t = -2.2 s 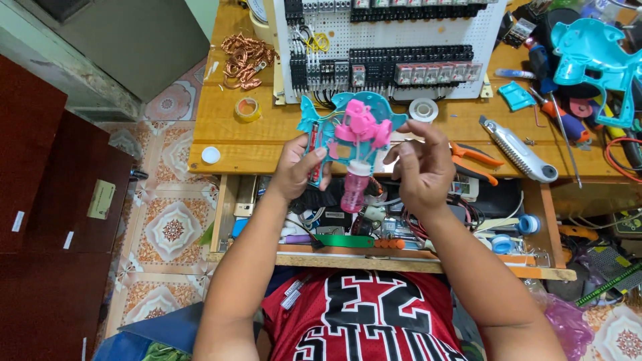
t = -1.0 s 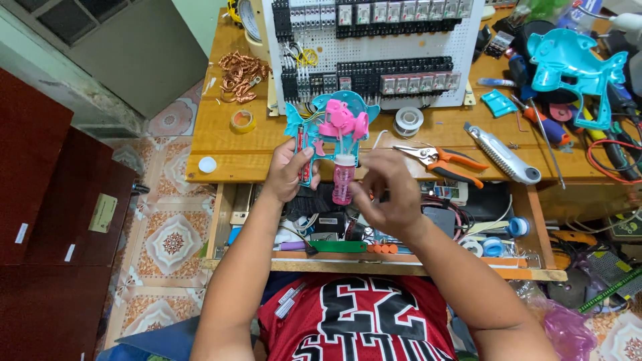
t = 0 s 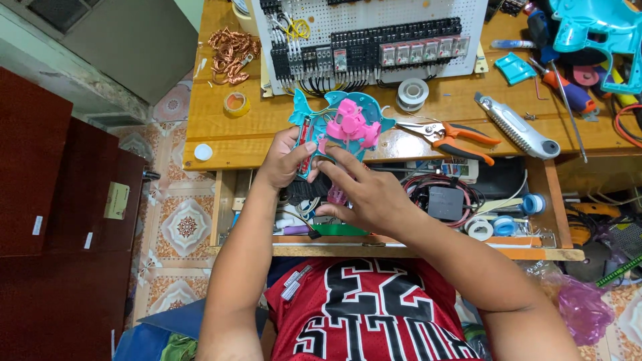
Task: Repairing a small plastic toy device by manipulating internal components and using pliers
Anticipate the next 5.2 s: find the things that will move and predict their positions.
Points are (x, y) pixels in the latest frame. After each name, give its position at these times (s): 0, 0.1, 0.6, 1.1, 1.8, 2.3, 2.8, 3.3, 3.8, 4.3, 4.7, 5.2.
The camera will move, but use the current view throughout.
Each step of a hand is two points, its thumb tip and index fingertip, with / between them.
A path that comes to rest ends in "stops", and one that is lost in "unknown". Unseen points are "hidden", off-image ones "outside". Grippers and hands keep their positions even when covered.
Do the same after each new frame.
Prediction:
small pink bottle: (338, 192) (337, 192) (336, 191) (335, 185) (335, 185) (335, 183) (343, 183) (345, 184) (346, 181) (349, 168) stops
right hand: (315, 208)/(315, 163) (315, 209)/(316, 162) (318, 202)/(319, 170) (364, 154)/(370, 131) (362, 153)/(370, 131) (361, 155)/(370, 132) (322, 191)/(319, 155) (321, 196)/(319, 155) (324, 184)/(321, 159) (324, 199)/(321, 195) (324, 206)/(321, 204) (323, 206)/(323, 206)

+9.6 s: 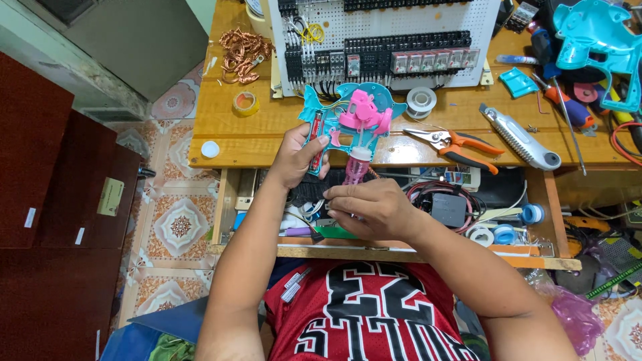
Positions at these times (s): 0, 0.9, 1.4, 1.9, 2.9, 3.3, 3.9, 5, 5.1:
teal toy bubble gun half with pink mechanism: (348, 118) (343, 111) (340, 107) stops
left hand: (329, 138)/(328, 145) (324, 131)/(324, 139) stops

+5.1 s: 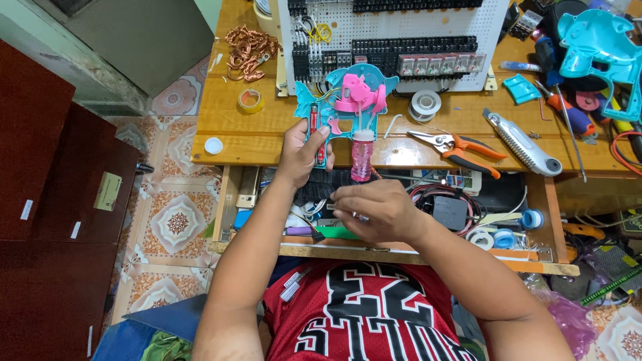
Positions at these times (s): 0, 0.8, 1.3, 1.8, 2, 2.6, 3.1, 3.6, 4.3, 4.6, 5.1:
right hand: (335, 210)/(337, 209) (361, 157)/(354, 144) (360, 156)/(351, 146) (357, 158)/(354, 146) (356, 157)/(357, 146) (354, 157)/(357, 147) (359, 159)/(354, 147) (357, 160)/(362, 148) (359, 164)/(357, 149) (357, 165)/(362, 148) (366, 156)/(356, 145)

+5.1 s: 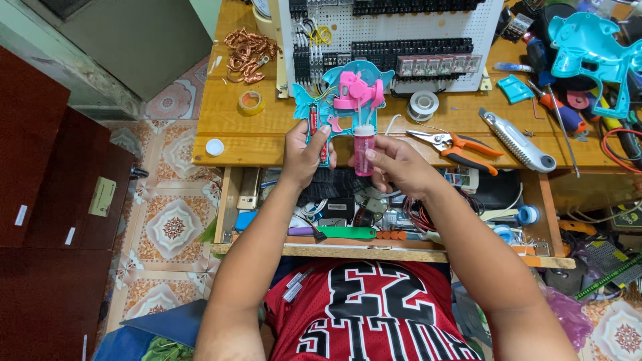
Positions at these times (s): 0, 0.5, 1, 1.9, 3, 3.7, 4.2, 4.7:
teal toy bubble gun half with pink mechanism: (342, 101) (342, 102) (343, 102) (338, 101) (313, 91) (304, 87) stops
small pink bottle: (363, 154) (364, 154) (366, 155) (363, 151) (355, 159) (353, 163) (352, 167) (380, 139)
left hand: (328, 126)/(327, 135) (328, 126)/(327, 134) (329, 126)/(328, 135) (326, 125)/(326, 133) (307, 117)/(309, 124) (300, 116)/(302, 122) stops
right hand: (366, 154)/(356, 144) (361, 157)/(355, 142) (357, 158)/(360, 141) (356, 160)/(359, 142) (350, 173)/(348, 152) (347, 178)/(344, 157) (347, 184)/(344, 163) (373, 155)/(377, 131)

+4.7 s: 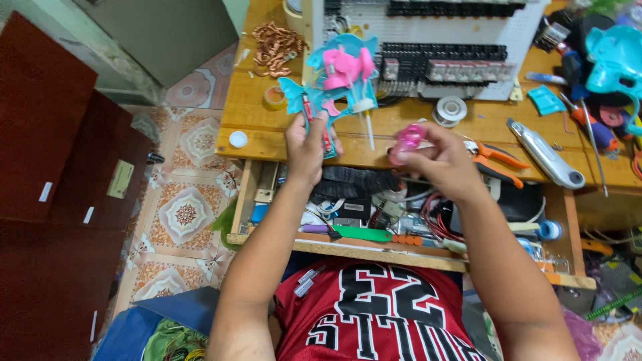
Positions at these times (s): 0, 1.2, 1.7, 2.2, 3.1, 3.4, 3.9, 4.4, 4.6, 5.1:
teal toy bubble gun half with pink mechanism: (330, 84) (318, 123) (309, 121) (328, 111) (322, 81) (320, 80) (306, 76) (276, 62) (272, 61) (297, 66)
small pink bottle: (406, 143) hidden hidden hidden (263, 1) stops
dark gray work glove: (353, 183) (353, 183) (353, 183) (353, 183) (353, 183) (353, 183) (328, 188) (370, 156) (366, 133) (371, 130)
left hand: (324, 113)/(325, 121) (320, 130)/(321, 142) (320, 136)/(322, 147) (320, 127)/(322, 146) (312, 109)/(314, 121) (310, 108)/(312, 120) (298, 107)/(301, 117) (273, 100)/(279, 108) (269, 98)/(277, 104) (293, 99)/(298, 106)

